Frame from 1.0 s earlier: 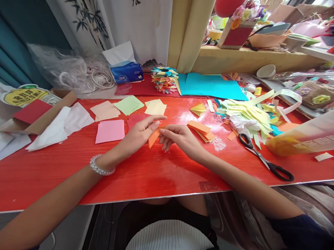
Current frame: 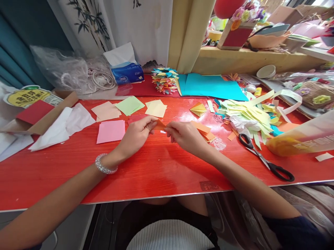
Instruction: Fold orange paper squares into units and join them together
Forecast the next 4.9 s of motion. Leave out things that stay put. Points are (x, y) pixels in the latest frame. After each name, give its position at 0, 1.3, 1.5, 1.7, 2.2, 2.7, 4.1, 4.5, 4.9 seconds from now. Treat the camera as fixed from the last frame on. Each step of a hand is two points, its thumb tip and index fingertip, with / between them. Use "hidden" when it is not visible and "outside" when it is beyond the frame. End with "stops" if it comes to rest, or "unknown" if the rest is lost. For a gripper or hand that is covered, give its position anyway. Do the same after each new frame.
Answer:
small folded orange paper unit: (160, 126) hidden hidden (208, 106) stops
creased orange paper square: (200, 128) (202, 132) (201, 123) (188, 109) (172, 127) (176, 137) (179, 141) stops
left hand: (157, 122)/(160, 126) (192, 136)/(194, 128) (187, 122)/(189, 126) (178, 114)/(176, 117) (169, 122)/(169, 120) (168, 126)/(175, 119) (177, 130)/(176, 133) stops
right hand: (167, 129)/(168, 137) (218, 98)/(214, 102) (201, 101)/(198, 115) (193, 105)/(187, 118) (176, 123)/(173, 126) (178, 122)/(174, 126) (176, 124)/(175, 130) stops

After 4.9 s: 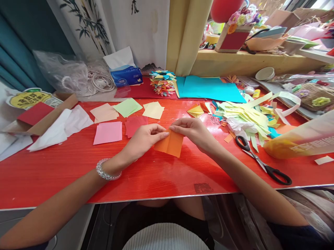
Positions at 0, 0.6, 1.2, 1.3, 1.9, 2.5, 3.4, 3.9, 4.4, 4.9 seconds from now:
creased orange paper square: (169, 142) (166, 142) (167, 137) (166, 139) (166, 143) (166, 144) (165, 147) (162, 141) (166, 120) (170, 119)
left hand: (170, 132)/(168, 135) (170, 132)/(165, 135) (167, 125)/(165, 131) (167, 125)/(165, 132) (168, 131)/(166, 135) (167, 132)/(166, 137) (171, 133)/(167, 136) (166, 126)/(163, 130) (158, 117)/(155, 118) (162, 124)/(165, 126)
right hand: (171, 128)/(170, 131) (168, 129)/(168, 131) (174, 129)/(162, 122) (171, 130)/(161, 125) (168, 132)/(165, 135) (167, 137)/(169, 139) (164, 137)/(169, 140) (163, 135)/(174, 143) (171, 125)/(170, 136) (173, 124)/(178, 130)

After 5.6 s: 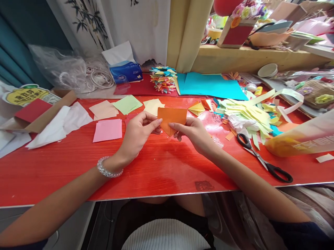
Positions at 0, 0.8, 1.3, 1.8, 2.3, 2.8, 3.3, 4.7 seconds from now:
creased orange paper square: (172, 119) (175, 121) (173, 123) (172, 125) (171, 126) (171, 128) (168, 120) (170, 120)
left hand: (164, 119)/(159, 123) (164, 118)/(167, 116) (168, 121)/(167, 128) (170, 123)/(165, 132) (171, 130)/(161, 135) (170, 127)/(165, 130) (166, 122)/(162, 129) (172, 131)/(166, 136)
right hand: (170, 124)/(171, 129) (170, 124)/(166, 124) (169, 128)/(167, 130) (167, 130)/(165, 132) (167, 131)/(167, 134) (168, 126)/(168, 132) (168, 128)/(166, 132) (169, 124)/(169, 130)

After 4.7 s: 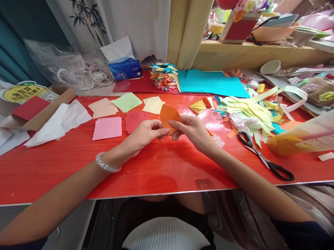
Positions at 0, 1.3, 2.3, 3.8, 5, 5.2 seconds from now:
creased orange paper square: (170, 117) (169, 127) (168, 131) (167, 125) stops
left hand: (173, 129)/(167, 134) (164, 117)/(168, 113) (169, 121)/(170, 122) (165, 121)/(158, 128) (168, 122)/(159, 125) (166, 120)/(159, 124)
right hand: (169, 121)/(169, 128) (176, 118)/(170, 115) (170, 121)/(167, 122) (172, 118)/(168, 125) (169, 124)/(167, 121) (174, 115)/(168, 125)

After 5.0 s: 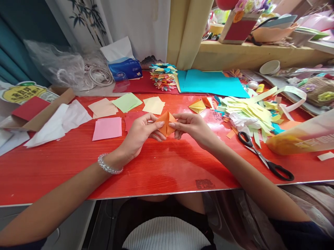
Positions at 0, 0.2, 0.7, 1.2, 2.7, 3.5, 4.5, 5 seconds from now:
creased orange paper square: (166, 124) (166, 123) (168, 124) (168, 126) (164, 126) (162, 138) (159, 131) (166, 122)
left hand: (168, 122)/(159, 125) (166, 121)/(159, 124) (168, 123)/(166, 126) (166, 122)/(167, 119) (167, 125)/(166, 129) (166, 126)/(164, 137) (164, 122)/(164, 125) (164, 121)/(168, 113)
right hand: (169, 124)/(167, 121) (174, 115)/(168, 125) (171, 119)/(170, 121) (172, 122)/(168, 118) (160, 136)/(163, 141) (153, 150)/(159, 159) (165, 126)/(167, 132) (173, 120)/(172, 115)

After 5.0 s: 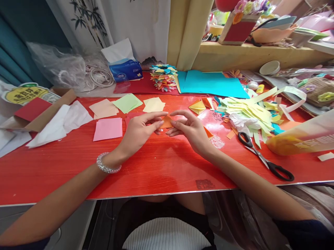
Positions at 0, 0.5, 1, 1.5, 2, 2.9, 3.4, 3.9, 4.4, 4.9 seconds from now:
creased orange paper square: (166, 123) (167, 122) (167, 122) (169, 123) (167, 127) (166, 128) (166, 132) stops
left hand: (164, 122)/(168, 114) (165, 123)/(168, 114) (165, 124)/(168, 124) (167, 126)/(170, 126) (166, 123)/(173, 124) (171, 126)/(168, 130) (172, 131)/(169, 137) (170, 129)/(164, 136) (172, 133)/(165, 138) (170, 126)/(167, 128)
right hand: (173, 121)/(172, 115) (175, 120)/(172, 116) (175, 117)/(173, 119) (173, 119)/(176, 117) (170, 123)/(167, 123) (169, 123)/(170, 122) (168, 125)/(168, 130) (167, 124)/(170, 127) (168, 126)/(171, 129) (167, 127)/(171, 133)

